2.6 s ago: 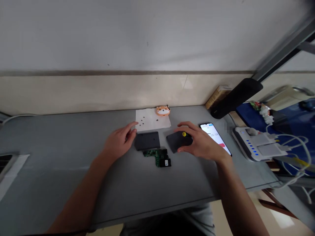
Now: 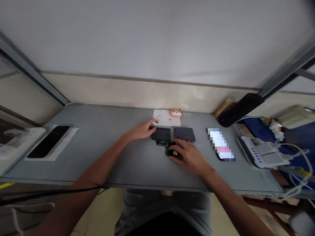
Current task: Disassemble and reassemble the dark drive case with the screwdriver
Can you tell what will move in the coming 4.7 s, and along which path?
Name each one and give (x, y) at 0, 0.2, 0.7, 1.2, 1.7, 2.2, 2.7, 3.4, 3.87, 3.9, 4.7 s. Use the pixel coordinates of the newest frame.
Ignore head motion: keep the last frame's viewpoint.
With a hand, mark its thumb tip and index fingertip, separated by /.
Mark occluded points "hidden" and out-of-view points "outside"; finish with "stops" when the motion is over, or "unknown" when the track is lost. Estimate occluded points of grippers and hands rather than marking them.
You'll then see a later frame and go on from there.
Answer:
black and yellow screwdriver: (178, 154) (178, 155) (181, 130) (176, 136) (174, 137) (172, 138) (204, 121) (182, 120) (182, 121) (182, 120) (186, 121)
green circuit board: (168, 147) (169, 148) (169, 124) (166, 131) (164, 132) (164, 132) (165, 133) stops
left hand: (155, 128)/(158, 124) (154, 127)/(156, 124) (151, 130)/(152, 130) (151, 129)/(153, 129) (152, 129)/(154, 129) (152, 129)/(153, 129) (151, 124)/(152, 127) (167, 140)/(171, 129) (165, 138)/(167, 131) (165, 138)/(167, 131) (165, 139)/(163, 134)
right hand: (170, 154)/(169, 150) (170, 157)/(168, 150) (172, 134)/(169, 129) (169, 137)/(167, 133) (167, 138)/(165, 134) (166, 139)/(163, 134) (213, 111)/(200, 115) (180, 117)/(178, 121) (183, 115)/(181, 121) (183, 115)/(180, 121) (191, 111)/(186, 120)

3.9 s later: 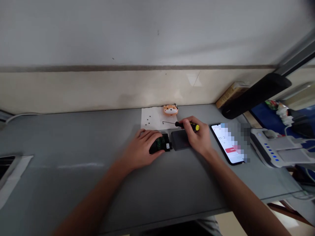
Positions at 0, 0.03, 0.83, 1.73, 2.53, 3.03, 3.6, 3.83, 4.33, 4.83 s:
black and yellow screwdriver: (182, 125) (182, 125) (187, 123) (189, 130) (191, 132) (192, 131) (186, 134) (186, 135) (184, 135) (176, 127)
left hand: (161, 148)/(162, 138) (161, 148)/(162, 138) (161, 149)/(157, 144) (157, 138)/(159, 141) (162, 144)/(163, 132) (162, 149)/(165, 133) (162, 149)/(166, 134) (162, 149)/(166, 133) (162, 149)/(166, 134) (162, 149)/(167, 138)
right hand: (183, 118)/(179, 125) (183, 118)/(179, 125) (192, 110)/(186, 121) (193, 113)/(186, 128) (190, 123)/(192, 129) (196, 118)/(196, 127) (185, 124)/(189, 131) (181, 126)/(186, 132) (177, 128)/(183, 133) (167, 118)/(177, 126)

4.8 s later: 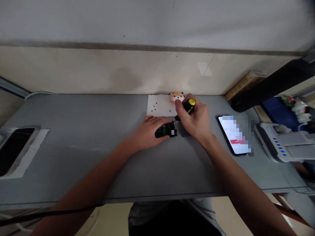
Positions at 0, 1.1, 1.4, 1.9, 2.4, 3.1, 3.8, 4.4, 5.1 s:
black and yellow screwdriver: (184, 111) (191, 110) (187, 108) (191, 108) (192, 106) (189, 107) (190, 109) (194, 110) (191, 102)
right hand: (175, 101)/(185, 111) (197, 96)/(189, 108) (201, 89)/(182, 96) (204, 86)/(187, 96) (208, 86)/(186, 98) (199, 91)/(184, 100) (195, 95)/(194, 104) (191, 95)/(193, 105) (193, 94)/(191, 98)

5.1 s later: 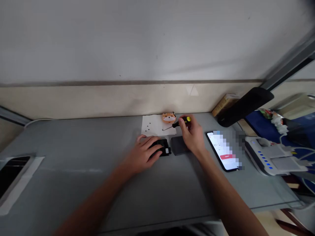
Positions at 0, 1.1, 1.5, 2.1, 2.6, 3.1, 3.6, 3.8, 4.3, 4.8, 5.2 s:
black and yellow screwdriver: (178, 124) (170, 131) (168, 132) (166, 132) (161, 133) (151, 129) (151, 129) (152, 129) (152, 130) (154, 131) (159, 130)
green circuit board: (162, 147) (160, 147) (160, 147) (158, 148) (157, 149) (154, 150) (152, 148) (154, 147) stops
left hand: (159, 150)/(162, 148) (152, 142)/(151, 142) (143, 136)/(146, 135) (147, 140)/(149, 143) (148, 142)/(151, 144) (141, 135)/(143, 137) (141, 138)/(146, 138) (144, 142)/(149, 143) (145, 144)/(149, 146) (145, 143)/(149, 145) (145, 143)/(151, 142)
right hand: (178, 118)/(179, 120) (175, 123)/(173, 126) (170, 125)/(170, 126) (168, 126)/(168, 127) (158, 126)/(161, 128) (146, 120)/(157, 124) (145, 115)/(153, 124) (145, 117)/(153, 125) (143, 116)/(153, 128) (146, 116)/(154, 130) (157, 111)/(162, 123)

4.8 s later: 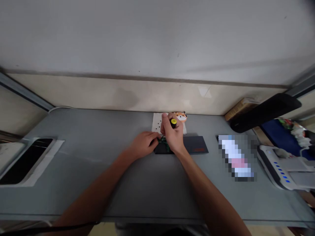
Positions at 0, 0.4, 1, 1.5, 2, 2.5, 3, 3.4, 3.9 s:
black and yellow screwdriver: (170, 128) (174, 127) (177, 127) (179, 127) (176, 127) (172, 128) (171, 128) (166, 126) (168, 125)
right hand: (165, 112)/(169, 126) (175, 108)/(177, 121) (184, 105)/(183, 121) (187, 104)/(184, 121) (179, 108)/(179, 122) (175, 109)/(177, 123) (173, 111)/(174, 123) (169, 113)/(167, 117) (176, 108)/(171, 116)

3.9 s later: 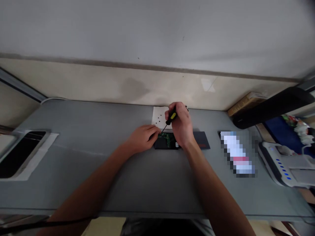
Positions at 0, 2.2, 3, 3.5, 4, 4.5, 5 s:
black and yellow screwdriver: (170, 119) hidden (174, 123) (213, 132) (209, 142) (209, 139) (206, 139)
dark case cover with red lettering: (199, 140) (199, 140) (199, 140) (199, 140) (195, 141) (193, 139) (191, 140)
left hand: (157, 132)/(160, 135) (158, 133)/(161, 135) (159, 133)/(159, 137) (162, 142)/(163, 132) (158, 150)/(162, 138) stops

